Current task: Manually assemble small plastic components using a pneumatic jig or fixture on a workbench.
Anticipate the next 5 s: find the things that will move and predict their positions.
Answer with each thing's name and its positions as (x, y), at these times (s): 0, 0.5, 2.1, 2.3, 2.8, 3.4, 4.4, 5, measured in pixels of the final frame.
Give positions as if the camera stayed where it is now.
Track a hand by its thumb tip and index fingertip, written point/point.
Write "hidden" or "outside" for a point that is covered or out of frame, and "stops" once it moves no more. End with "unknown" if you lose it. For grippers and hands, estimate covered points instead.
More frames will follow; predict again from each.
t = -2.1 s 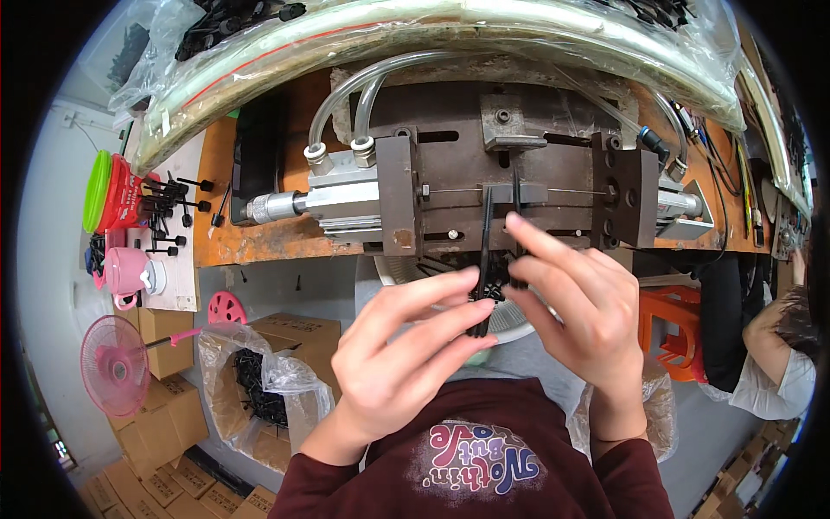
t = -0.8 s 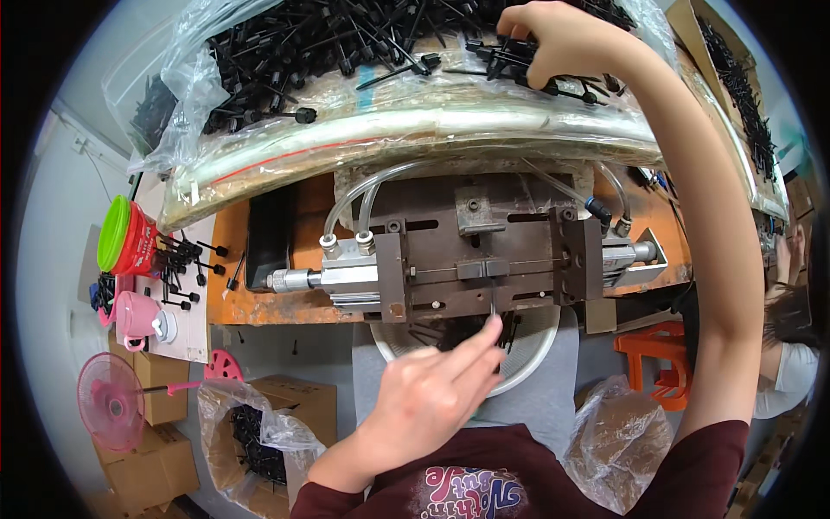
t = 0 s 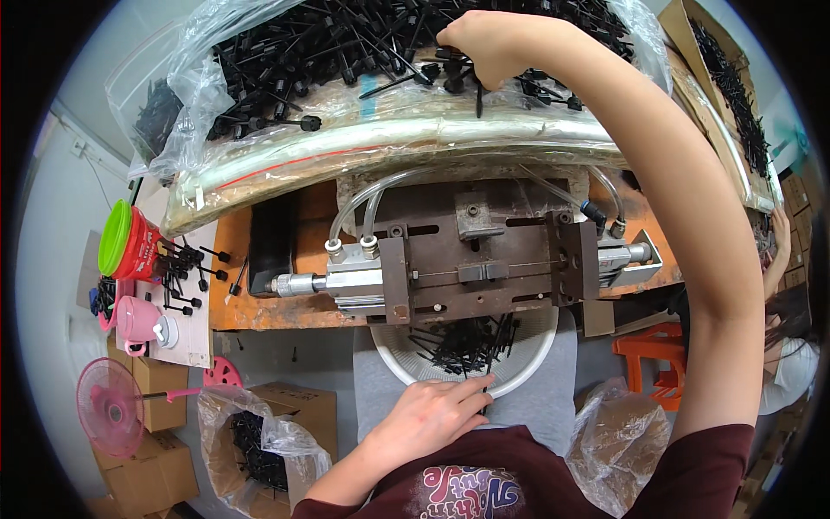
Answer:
bunch of black plastic wands: (456, 67) (442, 83) (583, 319) (583, 346) (623, 353) (642, 357) (610, 335) (582, 367)
black plastic applicator wand: hidden hidden (492, 358) (509, 397) (487, 401) (492, 288) (482, 276) (487, 297)
left hand: (484, 422)/(486, 401) (487, 432)/(515, 374) (446, 381)/(443, 324) (462, 412)/(463, 374) (468, 433)/(485, 419) (487, 352)/(497, 330) (479, 336)/(484, 314) (551, 407)/(546, 351)
right hand: (492, 81)/(468, 59) (472, 84)/(454, 58) (553, 344)/(552, 314) (553, 375)/(555, 345) (600, 364)/(596, 341) (619, 358)/(611, 349) (607, 335)/(589, 334) (550, 354)/(557, 335)

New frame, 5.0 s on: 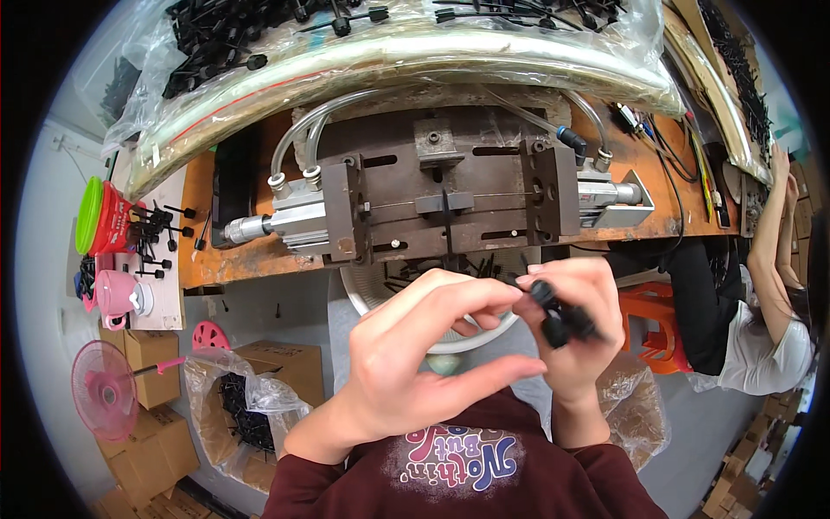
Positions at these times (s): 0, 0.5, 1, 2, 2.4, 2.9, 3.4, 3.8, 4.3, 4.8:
bunch of black plastic wands: (560, 315) (532, 310) (569, 268) (566, 279) (562, 288) (530, 296) (566, 298) (580, 311) (601, 330) hidden
black plastic applicator wand: hidden (495, 307) (471, 317) (441, 203) (455, 216) hidden hidden hidden hidden hidden
black plastic applicator wand: hidden hidden hidden hidden hidden (497, 354) (435, 219) (445, 210) (445, 202) hidden
left hand: (522, 361)/(513, 292) (481, 346)/(486, 294) (437, 355)/(460, 321) (443, 276)/(444, 250) (495, 358)/(499, 291) (487, 375)/(498, 347) (449, 307)/(448, 275) (452, 282)/(452, 257) (450, 273)/(447, 252) (495, 372)/(498, 323)
right hand: (524, 298)/(530, 276) (500, 302)/(497, 268) (560, 275)/(545, 251) (539, 294)/(539, 271) (538, 303)/(530, 289) (521, 329)/(498, 331) (547, 307)/(511, 302) (565, 320)/(523, 302) (570, 337)/(546, 301) (495, 317)/(486, 286)

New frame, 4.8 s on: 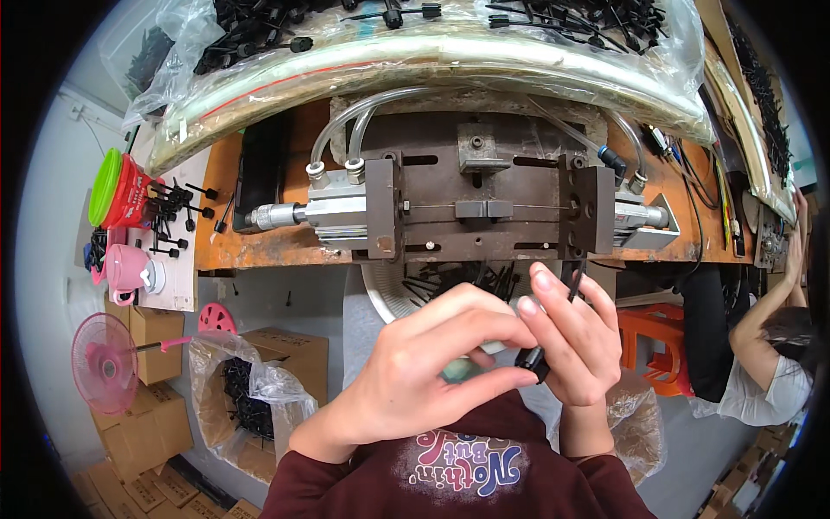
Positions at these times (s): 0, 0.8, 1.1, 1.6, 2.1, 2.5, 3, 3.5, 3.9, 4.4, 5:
black plastic applicator wand: (538, 353) (487, 211) (484, 211) hidden hidden hidden hidden hidden hidden hidden hidden
black plastic applicator wand: (575, 288) (598, 307) (550, 267) (485, 211) (490, 206) hidden hidden hidden hidden hidden hidden
bunch of black plastic wands: hidden hidden hidden hidden hidden hidden hidden outside (466, 12) outside (626, 54)
left hand: (523, 381)/(532, 334) (482, 282)/(488, 256) (481, 280)/(484, 257) (457, 368)/(452, 340) (270, 155)/(230, 141) (290, 157)/(252, 138) (237, 179)/(216, 165) (297, 302)/(279, 274) (363, 325)/(354, 301) (386, 334)/(377, 309) (434, 331)/(420, 290)
right hand: (525, 327)/(522, 296) (529, 362)/(586, 320) (517, 325)/(542, 299) (485, 278)/(492, 262) (490, 276)/(496, 263) (497, 311)/(512, 271) (595, 27)/outside (533, 18)/outside (499, 27)/outside outside (570, 57)/(573, 11)

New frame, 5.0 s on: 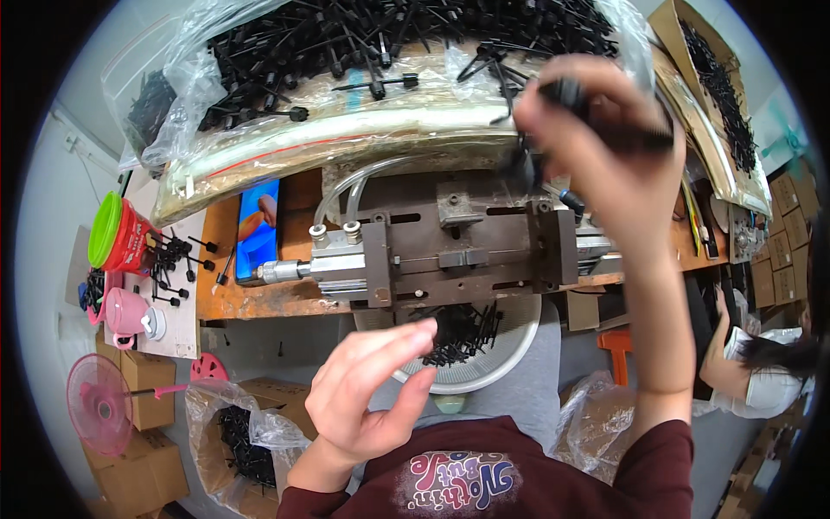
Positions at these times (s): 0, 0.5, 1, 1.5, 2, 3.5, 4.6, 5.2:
bunch of black plastic wands: (577, 117) (499, 324) (568, 328) (580, 352) (567, 355) (592, 324) (554, 356) (551, 360)
black plastic applicator wand: hidden hidden (461, 290) (477, 263) (467, 259) hidden hidden hidden
black plastic applicator wand: hidden hidden hidden hidden hidden (474, 291) (469, 258) hidden
left hand: (432, 364)/(420, 329) (451, 360)/(445, 329) (453, 337)/(461, 314) (476, 326)/(481, 305) (469, 320)/(470, 295) (476, 356)/(485, 329) (467, 316)/(469, 298) (463, 394)/(473, 368)
right hand: (531, 127)/(533, 84) (493, 343)/(497, 320) (535, 332)/(535, 295) (573, 335)/(563, 311) (556, 347)/(561, 324) (602, 302)/(601, 282) (525, 378)/(526, 355) (516, 394)/(516, 366)

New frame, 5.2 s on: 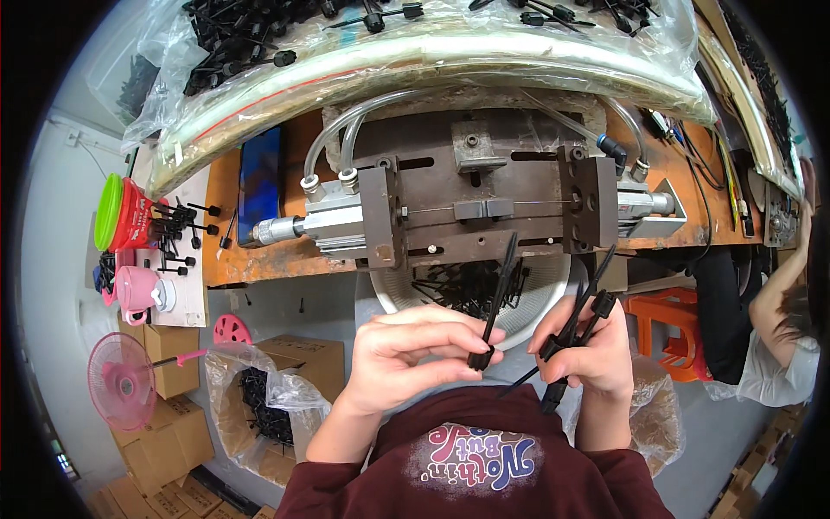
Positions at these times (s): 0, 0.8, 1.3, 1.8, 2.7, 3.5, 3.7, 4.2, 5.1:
bunch of black plastic wands: (573, 337) (544, 339) (534, 314) (568, 334) (569, 323) (600, 297) (600, 303) (601, 304) (593, 285)
black plastic applicator wand: hidden hidden hidden (484, 235) (480, 216) hidden hidden hidden hidden
right hand: (531, 374)/(534, 341) (523, 351)/(522, 335) (485, 375)/(495, 338) (538, 340)/(535, 318) (552, 331)/(554, 322) (590, 291)/(585, 286) (600, 300)/(593, 293) (607, 306)/(598, 300) (580, 292)/(572, 284)

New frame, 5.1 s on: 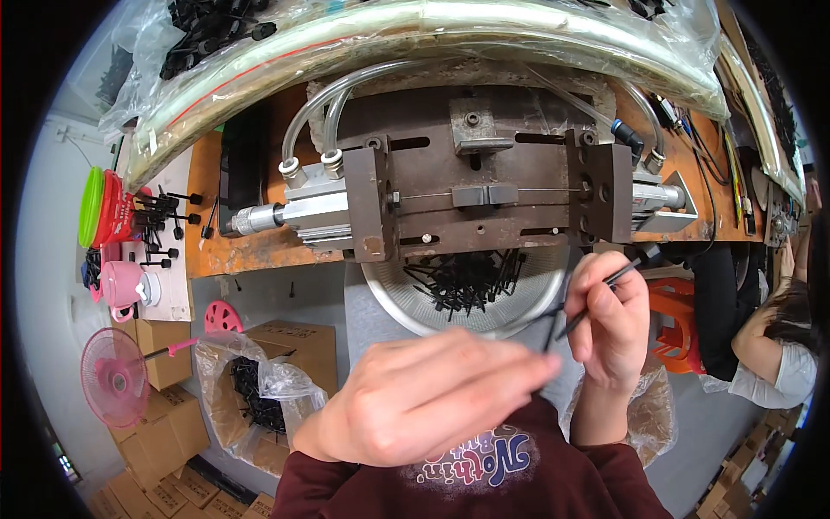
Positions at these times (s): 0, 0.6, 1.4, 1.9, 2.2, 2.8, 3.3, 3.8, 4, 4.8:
bunch of black plastic wands: (607, 283) (621, 287) (602, 304) (601, 322) (589, 329) (583, 331) (581, 335) (569, 334) (566, 331) (558, 331)
black plastic applicator wand: (549, 344) (488, 201) hidden hidden hidden hidden hidden hidden hidden hidden
left hand: (497, 384)/(539, 358) (484, 273)/(494, 244) (535, 331)/(551, 311) (485, 318)/(498, 288) (504, 326)/(517, 304) (508, 334)/(522, 317) (507, 332)/(521, 315) unknown
right hand: (592, 291)/(584, 280) (613, 287)/(613, 274) (569, 311)/(580, 295) (588, 311)/(560, 275) (631, 307)/(531, 263) (625, 309)/(519, 265) (622, 316)/(512, 272) (603, 318)/(501, 276) (598, 308)/(499, 277) (585, 316)/(492, 277)

